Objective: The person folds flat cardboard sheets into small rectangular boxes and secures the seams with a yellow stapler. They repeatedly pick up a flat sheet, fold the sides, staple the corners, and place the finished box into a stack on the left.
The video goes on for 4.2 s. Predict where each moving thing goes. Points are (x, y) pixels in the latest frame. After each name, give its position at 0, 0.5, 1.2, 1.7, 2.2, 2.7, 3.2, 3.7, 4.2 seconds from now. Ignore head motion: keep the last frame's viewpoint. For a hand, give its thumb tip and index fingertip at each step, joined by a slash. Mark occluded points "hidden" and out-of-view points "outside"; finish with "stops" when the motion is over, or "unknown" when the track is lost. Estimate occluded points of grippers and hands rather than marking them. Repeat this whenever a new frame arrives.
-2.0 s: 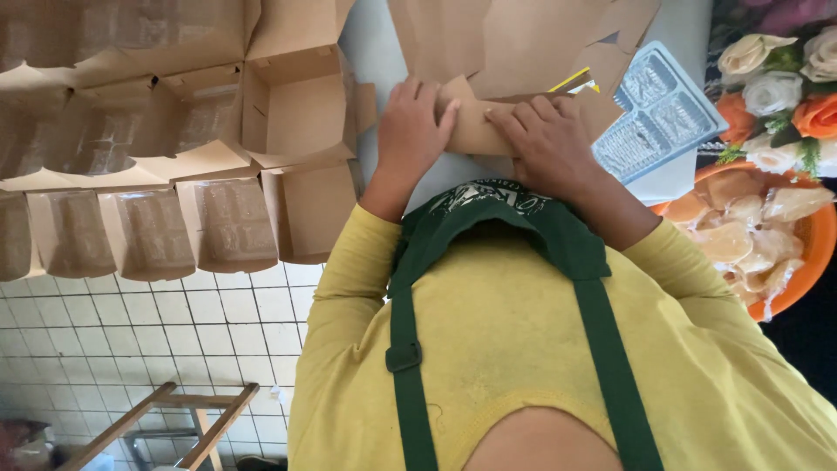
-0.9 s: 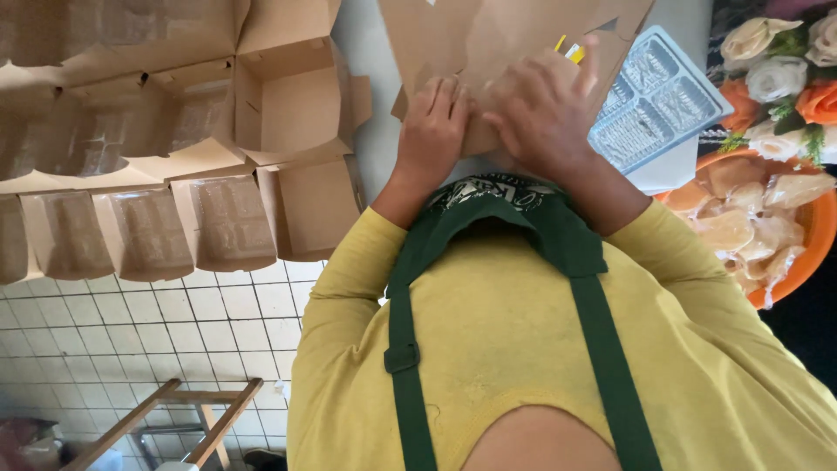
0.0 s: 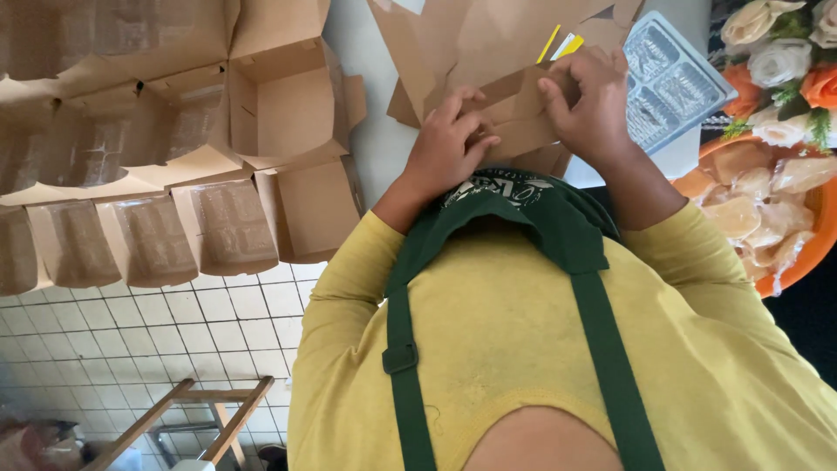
yellow stapler: (562, 47) (562, 47) (545, 67) (527, 64) (533, 48) (494, 70) (572, 46) hidden hidden
brown cardboard box: (507, 89) (507, 88) (495, 92) (486, 89) (491, 91) (484, 91) (487, 110) (477, 146) (437, 129)
left hand: (496, 142)/(481, 127) (488, 148)/(482, 141) (488, 140)/(495, 107) (501, 134)/(507, 109) (506, 142)/(513, 111) (477, 138)/(487, 108) (466, 132)/(462, 120) (386, 175)/(376, 160) (394, 47)/(411, 76)
right hand: (542, 89)/(553, 82) (528, 103)/(520, 89) (558, 72)/(550, 45) (524, 50)/(527, 64) (520, 39)/(535, 60) (483, 63)/(493, 86) (586, 17)/(571, 24) outside/(499, 11) outside

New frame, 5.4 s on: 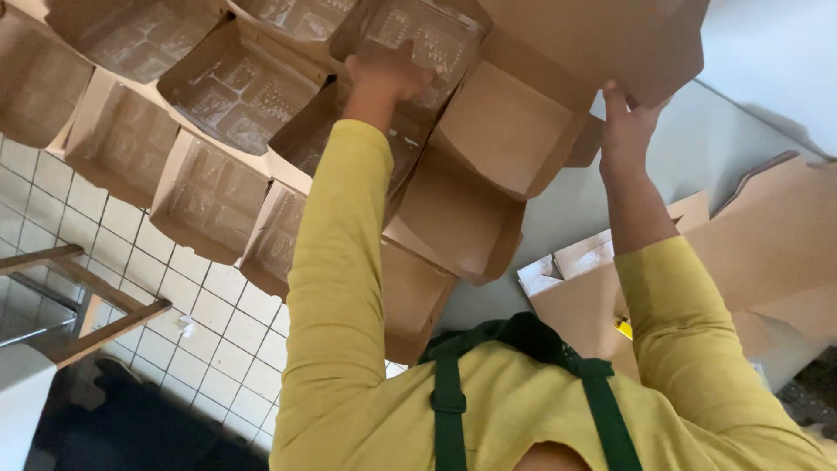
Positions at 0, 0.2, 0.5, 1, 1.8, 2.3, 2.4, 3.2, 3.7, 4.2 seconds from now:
stack of clear plastic trays: (813, 398) (813, 398) (813, 398) (813, 398) (621, 424) (420, 348) (409, 343) (401, 350) (234, 453) (225, 463)
clear plastic tray: hidden hidden hidden hidden hidden hidden hidden hidden (389, 332) (385, 288)
left hand: (434, 72)/(406, 36) (424, 43)/(398, 9) (457, 52)/(439, 14) (443, 242)/(440, 214) (537, 393)/(563, 329) (454, 366)/(408, 309) (441, 364)/(398, 310) (431, 363)/(391, 306) (267, 442)/(254, 390) (268, 457)/(242, 419)
right hand: (611, 86)/(648, 70) (621, 122)/(691, 98) (651, 205)/(715, 181) (710, 433)/(763, 446) (629, 369)/(707, 383) (450, 382)/(451, 371) (439, 382)/(438, 372) (444, 377)/(440, 377) (451, 341)/(458, 345) (396, 327)/(396, 314)

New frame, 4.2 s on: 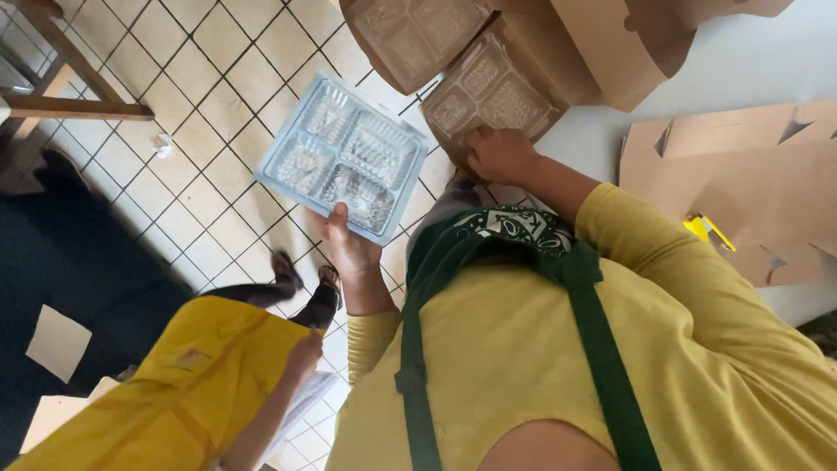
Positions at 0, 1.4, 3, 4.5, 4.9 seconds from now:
brown cardboard box: (726, 190) (726, 190) (726, 190) (726, 190) outside
stack of clear plastic trays: (343, 157) (405, 101) (465, 76) outside outside
clear plastic tray: (484, 99) (500, 94) stops
clear plastic tray: hidden (611, 24) outside stops
left hand: (342, 203)/(308, 163) (379, 154)/(341, 120) (398, 150)/(355, 109) (619, 217)/(643, 214) (619, 206)/(626, 204)
right hand: (471, 152)/(475, 139) (646, 49)/(651, 53) unknown

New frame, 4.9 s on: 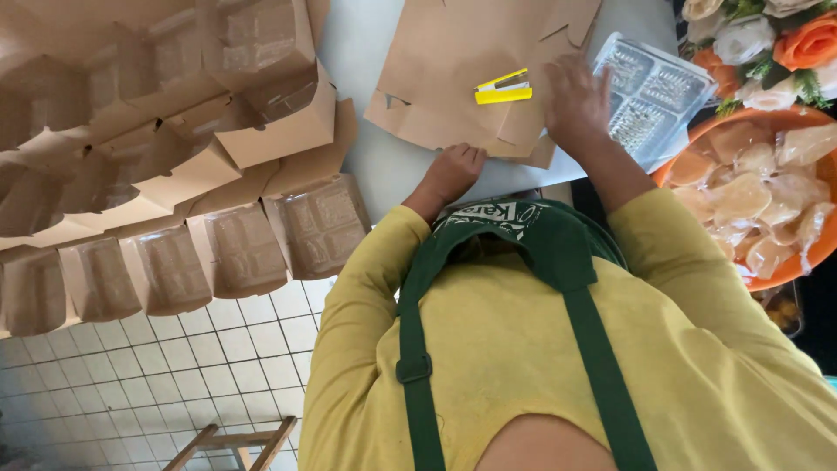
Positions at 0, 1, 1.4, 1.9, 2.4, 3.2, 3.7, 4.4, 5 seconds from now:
yellow stapler: (504, 89) (506, 103) (463, 135) (467, 138) (463, 154) (458, 159) (460, 162) (455, 166) (470, 75)
brown cardboard box: (471, 72) (458, 78) (456, 95) (436, 88) (442, 80) (452, 77) (456, 72) (462, 71) (455, 94)
left hand: (476, 166)/(478, 159) (383, 121)/(376, 117) (371, 157)/(366, 148) (366, 136)/(331, 124) (411, 111)/(398, 120) (437, 106)/(420, 106) (438, 111)/(430, 107) (439, 113)/(434, 108) (440, 129)/(426, 122)
right hand: (552, 101)/(553, 69) (513, 88)/(508, 77) (473, 154)/(451, 124) (467, 137)/(459, 124) (465, 144)/(457, 138) (454, 155)/(451, 141) (460, 152)/(454, 142) (453, 153)/(453, 144) (464, 65)/(455, 72)

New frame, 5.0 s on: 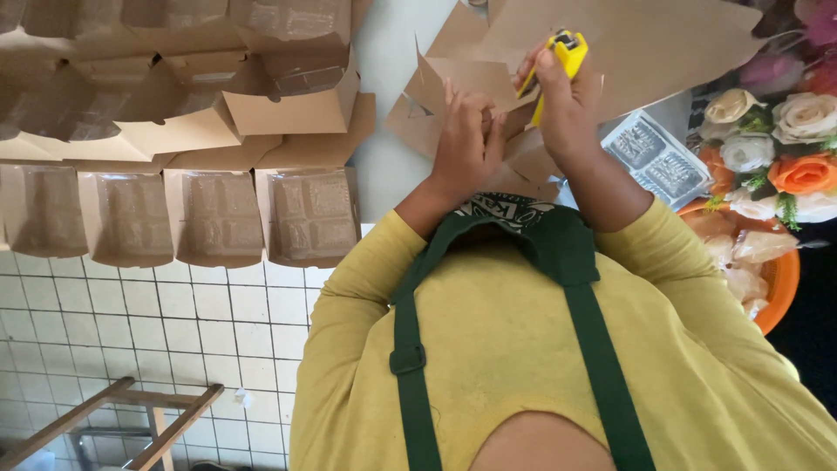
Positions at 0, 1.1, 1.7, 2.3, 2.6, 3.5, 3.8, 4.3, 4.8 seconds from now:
yellow stapler: (556, 65) (625, 63) (579, 100) (554, 122) (567, 119) (563, 97) (572, 94) (583, 117) (560, 84)
brown cardboard box: (523, 85) (533, 94) (523, 100) (513, 95) (516, 94) (515, 94) (518, 93) (503, 69) (530, 48)
left hand: (500, 117)/(490, 106) (460, 105)/(459, 92) (503, 132)/(506, 108) (512, 129)/(523, 107) (514, 137)/(526, 116) (535, 143)/(547, 125) (494, 118)/(494, 107) (413, 69)/(431, 80) (452, 62)/(483, 72)
right hand: (550, 55)/(534, 62) (587, 82)/(614, 45) (561, 108)/(578, 90) (543, 139)/(538, 112) (548, 136)/(545, 118) (570, 42)/(563, 69) (613, 31)/(588, 60) (619, 78)/(626, 71) (498, 115)/(520, 76)

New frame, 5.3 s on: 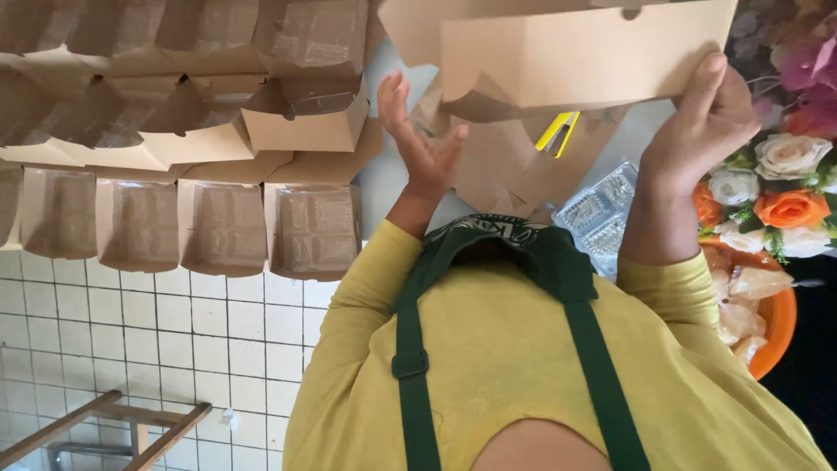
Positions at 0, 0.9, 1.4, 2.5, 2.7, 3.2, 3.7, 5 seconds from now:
yellow stapler: (558, 132) (558, 132) (558, 132) (558, 132) (558, 132) (558, 132) (558, 132) (578, 102)
brown cardboard box: (575, 59) (509, 105) (497, 124) (510, 130) (507, 134) (514, 140) (515, 140) (519, 128)
left hand: (466, 124)/(407, 80) (505, 109)/(515, 87) (449, 148)/(448, 127) (470, 148)/(476, 129) (479, 160)/(489, 144) (506, 181)/(498, 175) (501, 178)/(499, 173) (527, 182)/(543, 156)
right hand: (707, 61)/(680, 95) (504, 181)/(505, 136) (497, 186)/(487, 146) (543, 140)/(544, 110) (567, 153)/(567, 100) (525, 173)/(527, 166) (540, 160)/(545, 152) (558, 95)/(565, 114)

